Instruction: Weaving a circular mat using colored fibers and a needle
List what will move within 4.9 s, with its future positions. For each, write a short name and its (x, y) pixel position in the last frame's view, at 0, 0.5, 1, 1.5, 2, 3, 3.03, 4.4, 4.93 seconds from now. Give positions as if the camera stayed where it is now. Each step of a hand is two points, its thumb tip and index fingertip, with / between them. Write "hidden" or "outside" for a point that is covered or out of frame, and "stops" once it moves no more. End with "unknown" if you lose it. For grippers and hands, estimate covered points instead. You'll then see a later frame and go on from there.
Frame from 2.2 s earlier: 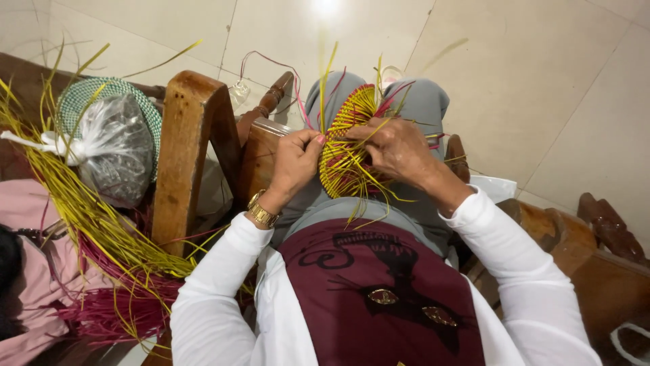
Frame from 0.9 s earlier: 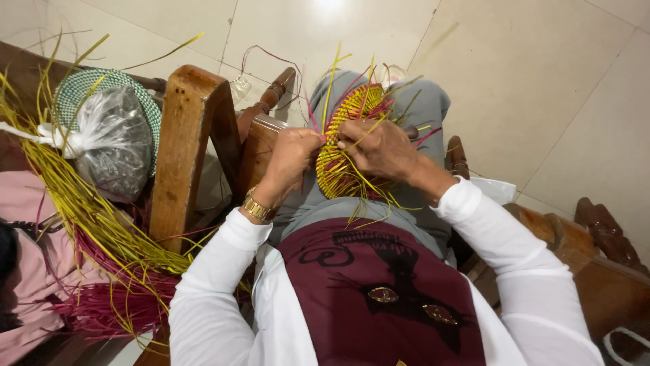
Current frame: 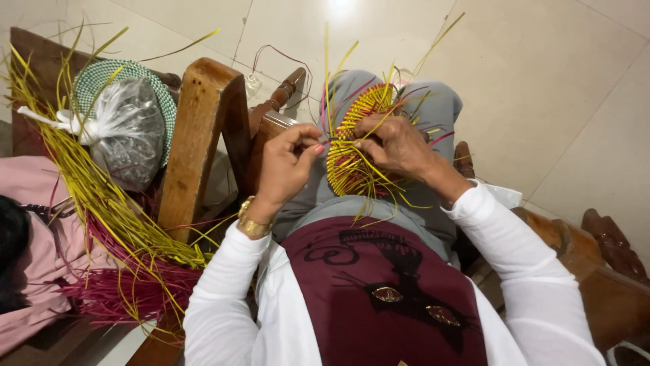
left hand: (323, 146)/(323, 136) (328, 143)/(326, 141) (324, 144)/(322, 145) (323, 144)/(321, 145) (326, 140)/(323, 139) (336, 141)/(331, 132) (336, 141)/(331, 132) (334, 135)/(336, 120) (338, 137)/(336, 123)
right hand: (356, 142)/(353, 138) (355, 145)/(346, 142) (352, 147)/(346, 144) (348, 146)/(342, 143) (351, 145)/(342, 142) (406, 145)/(368, 130) (410, 144)/(372, 131) (387, 142)/(356, 129) (391, 144)/(361, 130)

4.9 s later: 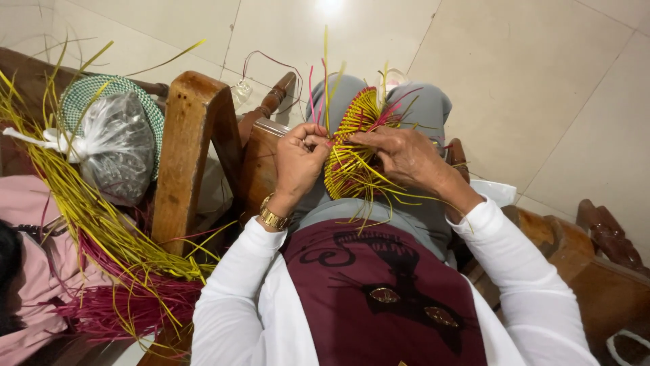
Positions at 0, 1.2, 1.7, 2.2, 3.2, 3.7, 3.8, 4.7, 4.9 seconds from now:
yellow and magenta woven mat: (351, 144) (352, 143) (355, 136) (353, 134) (359, 133) (352, 135) (351, 136) (356, 143) (356, 145)
left hand: (327, 143)/(325, 129) (481, 192)/(490, 195) unknown
right hand: (380, 148)/(350, 136) (358, 145)/(355, 140) (363, 130)/(355, 121) (364, 131)/(353, 122) (364, 131)/(351, 124) (356, 134)/(346, 131) (355, 134)/(345, 130) (356, 135)/(348, 131) (356, 135)/(349, 133)

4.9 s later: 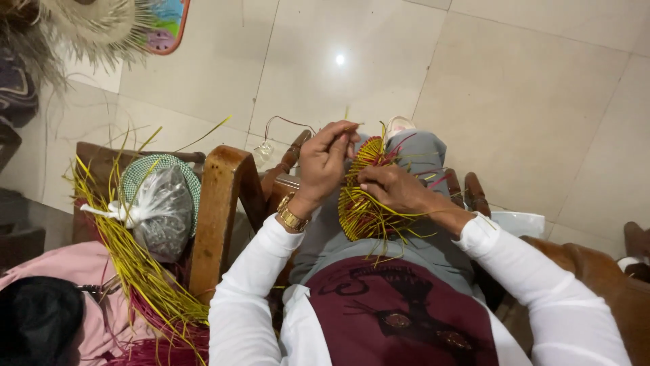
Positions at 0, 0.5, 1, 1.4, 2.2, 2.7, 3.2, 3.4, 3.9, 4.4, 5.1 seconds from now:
left hand: (342, 133)/(356, 126) (347, 175)/(342, 175) (333, 190)/(336, 188) (332, 188)/(337, 186) (333, 188)/(338, 186) (334, 189)/(338, 187) (338, 186)/(342, 182) (341, 191)/(341, 175) (335, 190)/(336, 186) (343, 187)/(344, 180) (342, 184)/(343, 180)
right hand: (361, 182)/(355, 181) (361, 184)/(356, 182) (362, 184)/(356, 182) (362, 184)/(355, 183) (359, 184)/(352, 183) (360, 184)/(353, 182) (360, 185)/(351, 181) (369, 185)/(351, 177) (384, 185)/(353, 173) (395, 185)/(358, 174) (459, 172)/(422, 164)

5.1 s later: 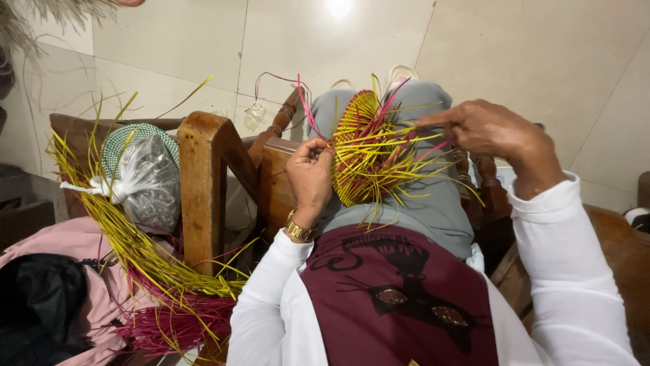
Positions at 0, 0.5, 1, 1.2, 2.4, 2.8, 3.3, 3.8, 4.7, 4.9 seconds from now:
wooden-handled needle: (477, 126) (510, 107) hidden hidden hidden hidden hidden hidden hidden hidden
left hand: (328, 150)/(329, 146) (331, 149)/(325, 146) (334, 151)/(333, 148) (335, 151)/(339, 151) (341, 154)/(336, 151) (340, 156)/(341, 153) (336, 149)/(340, 138) (337, 149)/(335, 141) (324, 152)/(323, 150) (328, 152)/(329, 151)
right hand: (458, 132)/(417, 124) (486, 65)/(477, 54) (345, 178)/(345, 180) (347, 177)/(352, 167) (347, 148)/(343, 151) (340, 155)/(334, 152) (348, 149)/(345, 146) (293, 193)/(293, 198) (338, 181)/(355, 179) (347, 178)/(349, 183)

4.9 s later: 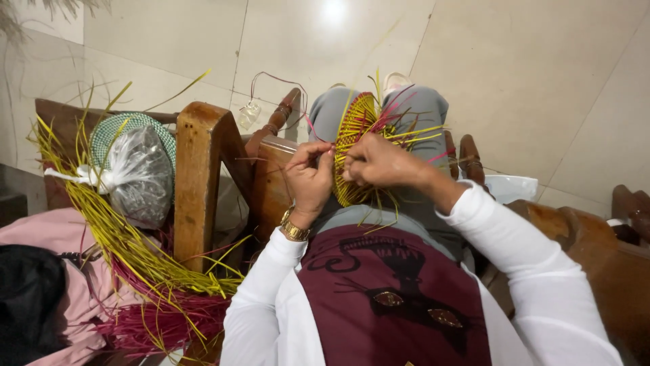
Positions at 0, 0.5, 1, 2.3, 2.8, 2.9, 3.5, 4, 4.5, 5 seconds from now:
wooden-handled needle: hidden (403, 113) (432, 133) hidden hidden hidden hidden hidden hidden hidden
left hand: (329, 148)/(330, 147) (325, 144)/(323, 142) (325, 139)/(318, 131) (324, 142)/(319, 137) (326, 143)/(322, 137) (324, 143)/(322, 137) (326, 151)/(331, 147) (339, 152)/(340, 151) (319, 168)/(312, 177) (319, 151)/(324, 146)
right hand: (347, 175)/(348, 181) (353, 135)/(350, 134) (368, 139)/(346, 136) (361, 142)/(338, 141) (347, 147)/(339, 144) (345, 148)/(342, 147) (347, 141)/(347, 142) stops

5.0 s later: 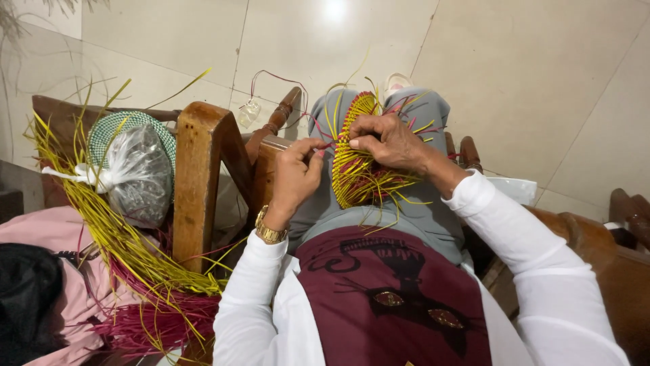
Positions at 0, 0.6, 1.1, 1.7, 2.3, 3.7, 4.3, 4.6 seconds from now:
wooden-handled needle: hidden hidden hidden (429, 141) (495, 145) (430, 141) (418, 134) (416, 138)
left hand: (321, 152)/(327, 147) (326, 148)/(332, 145) (342, 155)/(328, 149) (334, 141)/(326, 130) (332, 136)/(317, 123) (329, 136)/(318, 125) (329, 138)/(321, 131) (333, 138)/(327, 128)
right hand: (349, 142)/(349, 142) (350, 141)/(348, 142) (361, 139)/(338, 135) (378, 138)/(347, 125) (437, 137)/(400, 133) (373, 140)/(341, 130) (358, 140)/(341, 136) (351, 141)/(346, 138)

